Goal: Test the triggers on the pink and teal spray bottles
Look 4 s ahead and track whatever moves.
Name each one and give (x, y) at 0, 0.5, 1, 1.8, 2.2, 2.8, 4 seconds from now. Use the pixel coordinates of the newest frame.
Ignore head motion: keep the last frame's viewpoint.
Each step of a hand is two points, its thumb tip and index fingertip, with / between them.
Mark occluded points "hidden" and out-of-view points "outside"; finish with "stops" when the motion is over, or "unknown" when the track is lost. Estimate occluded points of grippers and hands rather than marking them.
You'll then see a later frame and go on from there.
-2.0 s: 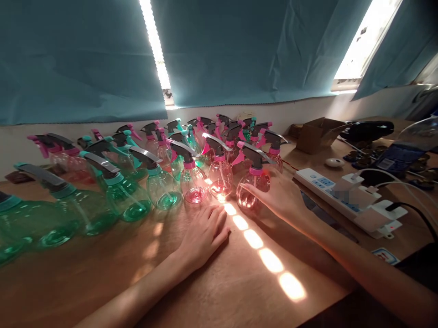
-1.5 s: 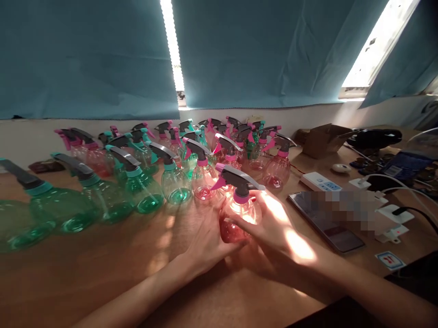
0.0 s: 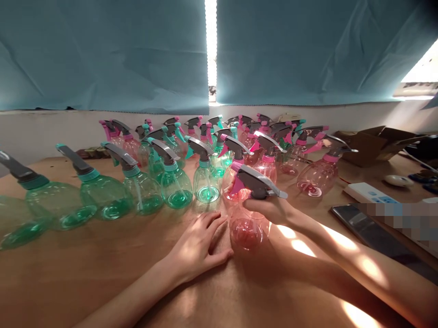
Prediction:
right hand: (247, 204)/(263, 200) (245, 200)/(236, 195) (243, 201)/(225, 181) (236, 205)/(221, 183) (237, 203)/(221, 181) (247, 204)/(234, 195) (244, 203)/(224, 187)

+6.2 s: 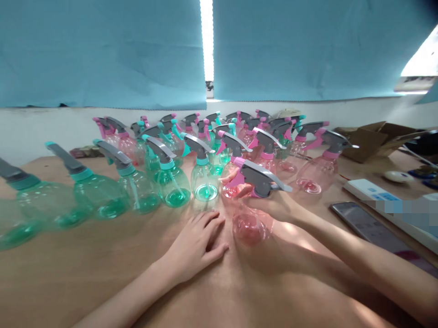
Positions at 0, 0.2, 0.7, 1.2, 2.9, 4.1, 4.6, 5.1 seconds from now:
right hand: (247, 200)/(235, 194) (245, 200)/(225, 184) (244, 201)/(221, 181) (244, 200)/(221, 177) (244, 201)/(231, 189) unknown

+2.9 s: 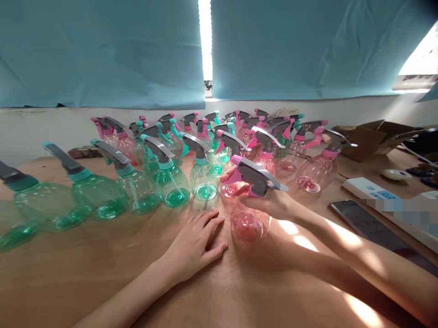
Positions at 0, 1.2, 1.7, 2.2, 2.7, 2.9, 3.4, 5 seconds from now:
pink spray bottle with gray head: (251, 203) hidden hidden hidden (250, 205) (250, 205) (250, 205) (294, 164)
left hand: (226, 244)/(227, 221) (226, 243)/(227, 221) (226, 244)/(227, 221) (226, 244)/(228, 221) (226, 244)/(228, 221) (227, 244)/(228, 221) (226, 243)/(228, 222) (273, 241)/(275, 224)

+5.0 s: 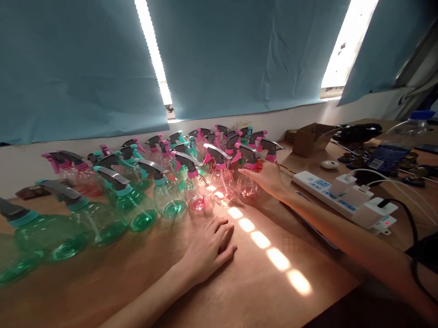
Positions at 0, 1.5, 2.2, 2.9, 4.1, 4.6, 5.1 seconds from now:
pink spray bottle with gray head: (268, 159) (269, 164) (283, 181) (221, 237) (213, 224) stops
left hand: (234, 246)/(236, 230) (254, 236)/(256, 224) (253, 238)/(252, 222) (234, 269)/(222, 222) (207, 265)/(206, 234) stops
right hand: (240, 168)/(252, 174) (264, 159)/(265, 158) (281, 176)/(281, 175) (210, 247)/(197, 209) (211, 214)/(211, 213) (212, 217)/(210, 215) (210, 217)/(203, 214)

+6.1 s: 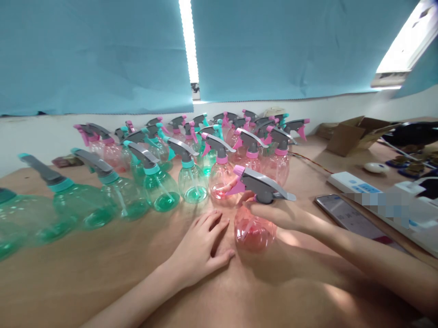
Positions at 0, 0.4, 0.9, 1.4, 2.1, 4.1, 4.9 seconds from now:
right hand: (247, 207)/(245, 204) (249, 205)/(257, 203) (242, 204)/(233, 192) (241, 203)/(235, 199) (244, 206)/(222, 184) (249, 204)/(240, 201) (243, 201)/(248, 204)

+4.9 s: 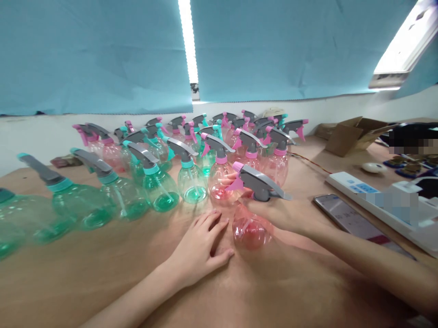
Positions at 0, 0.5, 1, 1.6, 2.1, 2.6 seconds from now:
right hand: (242, 200)/(247, 203) (242, 214)/(232, 200) (240, 209)/(234, 208) (243, 208)/(246, 212) (245, 209)/(237, 208) unknown

